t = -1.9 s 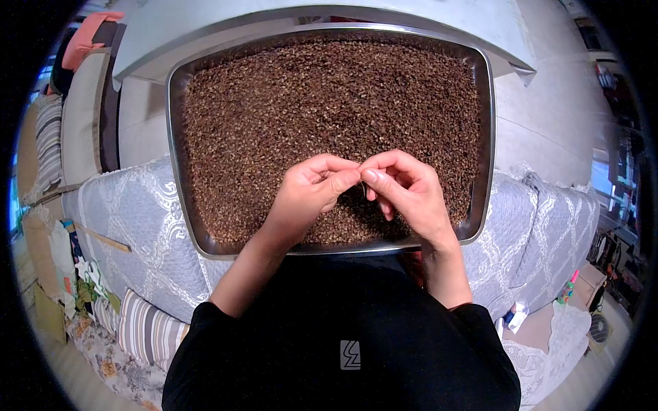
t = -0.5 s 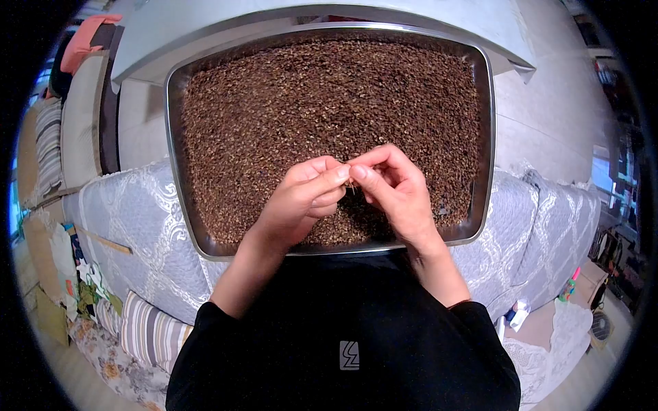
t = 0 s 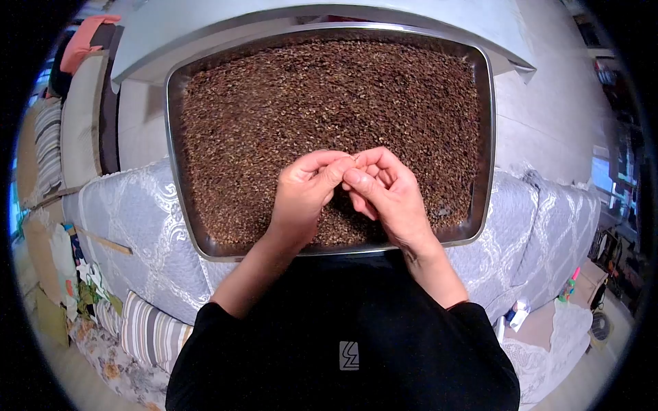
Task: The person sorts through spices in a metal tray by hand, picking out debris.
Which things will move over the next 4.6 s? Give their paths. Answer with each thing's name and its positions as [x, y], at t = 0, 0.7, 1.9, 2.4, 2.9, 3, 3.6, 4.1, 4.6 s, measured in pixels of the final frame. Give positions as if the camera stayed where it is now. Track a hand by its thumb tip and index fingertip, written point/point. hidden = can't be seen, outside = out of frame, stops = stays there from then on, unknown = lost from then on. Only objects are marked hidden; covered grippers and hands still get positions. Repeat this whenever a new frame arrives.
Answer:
bunch of thin dried stems: hidden [305, 181] [290, 188] hidden hidden hidden hidden hidden hidden
small peppercorn sprig: hidden hidden [374, 161] [366, 167] [356, 178] [357, 179] hidden hidden hidden
left hand: [341, 164]/[349, 161] [307, 153]/[317, 157] [296, 150]/[319, 144] [348, 174]/[360, 169] [345, 178]/[354, 188] [349, 182]/[358, 191] [330, 161]/[345, 166] [281, 174]/[283, 195] [269, 193]/[284, 216]
right hand: [351, 172]/[349, 166] [357, 217]/[352, 205] [382, 163]/[377, 156] [374, 172]/[371, 161] [362, 184]/[363, 171] [361, 185]/[358, 174] [354, 192]/[357, 176] [375, 186]/[374, 175] [360, 167]/[361, 157]

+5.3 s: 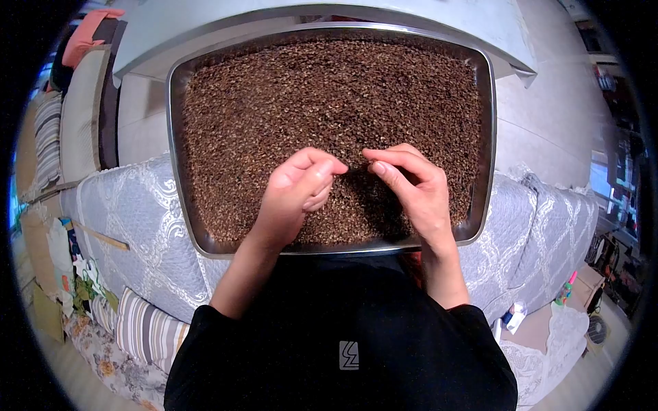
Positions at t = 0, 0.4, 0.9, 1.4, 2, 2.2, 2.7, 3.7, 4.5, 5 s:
bunch of thin dried stems: hidden [316, 179] [314, 180] hidden hidden hidden hidden [299, 186] hidden hidden
small peppercorn sprig: [369, 162] [354, 179] [361, 174] [350, 189] hidden hidden hidden hidden hidden hidden
left hand: [327, 164]/[339, 169] [348, 175]/[347, 175] [344, 173]/[343, 177] [346, 184]/[347, 190] [248, 148]/[244, 183] [244, 149]/[240, 170] [275, 149]/[303, 146] [309, 150]/[331, 149] [271, 139]/[270, 172] [319, 156]/[327, 144]
right hand: [374, 171]/[368, 156] [359, 187]/[367, 177] [368, 180]/[376, 175] [352, 190]/[365, 186] [315, 132]/[313, 119] [325, 139]/[330, 136] [385, 142]/[383, 150] [355, 112]/[361, 105] [379, 142]/[381, 127] [354, 159]/[360, 148]

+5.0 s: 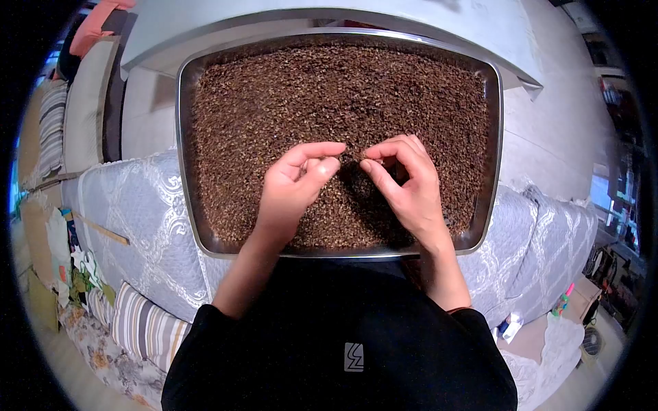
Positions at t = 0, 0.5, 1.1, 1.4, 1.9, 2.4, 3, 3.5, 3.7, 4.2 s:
bunch of thin dried stems: hidden hidden [325, 177] [326, 181] [315, 192] hidden hidden [325, 176] hidden hidden
pinch of peppercorns with stems: [362, 156] [359, 179] [373, 183] [368, 183] [379, 177] [373, 175] [364, 184] [361, 175] [358, 183] [362, 176]
left hand: [332, 162]/[339, 151] [340, 165]/[341, 165] [358, 176]/[353, 171] [355, 169]/[350, 172] [329, 154]/[342, 158] [345, 171]/[349, 163] [346, 166]/[346, 169] [352, 169]/[354, 172] [344, 165]/[351, 170] [354, 169]/[356, 177]
right hand: [366, 166]/[372, 156] [360, 185]/[365, 178] [364, 187]/[370, 175] [361, 189]/[370, 180] [384, 175]/[377, 170] [377, 177]/[376, 177] [374, 181]/[368, 185] [360, 182]/[366, 179] [361, 188]/[364, 185] [366, 183]/[374, 175]

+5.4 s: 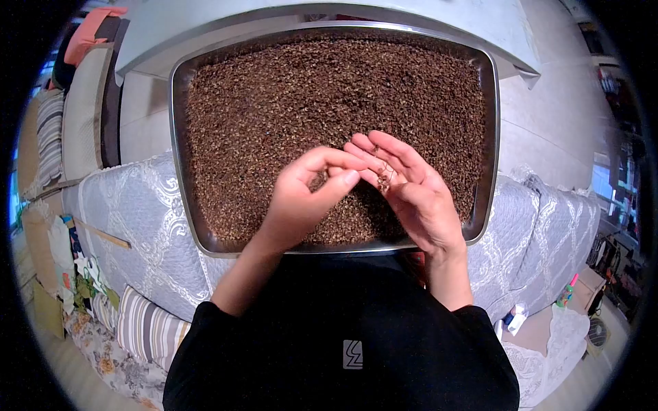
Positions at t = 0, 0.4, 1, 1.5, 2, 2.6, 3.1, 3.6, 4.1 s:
pinch of peppercorns with stems: [383, 180] [369, 191] [359, 174] [360, 183] [357, 200] hidden hidden hidden hidden
pinch of peppercorn husks: hidden hidden hidden hidden hidden hidden [370, 156] [390, 152] hidden
left hand: [356, 175]/[360, 163] [369, 182]/[365, 175] [350, 164]/[349, 162] [357, 178]/[355, 178] [339, 178]/[343, 181] [305, 151]/[311, 158] [339, 159]/[337, 162] [331, 153]/[341, 162] [351, 165]/[355, 168]
right hand: [394, 191]/[373, 133] [371, 190]/[354, 147] [363, 179]/[362, 166] [361, 189]/[363, 185] [359, 210]/[366, 201] [363, 145]/[370, 140] [382, 151]/[366, 136] [365, 168]/[375, 127] [373, 170]/[371, 144]

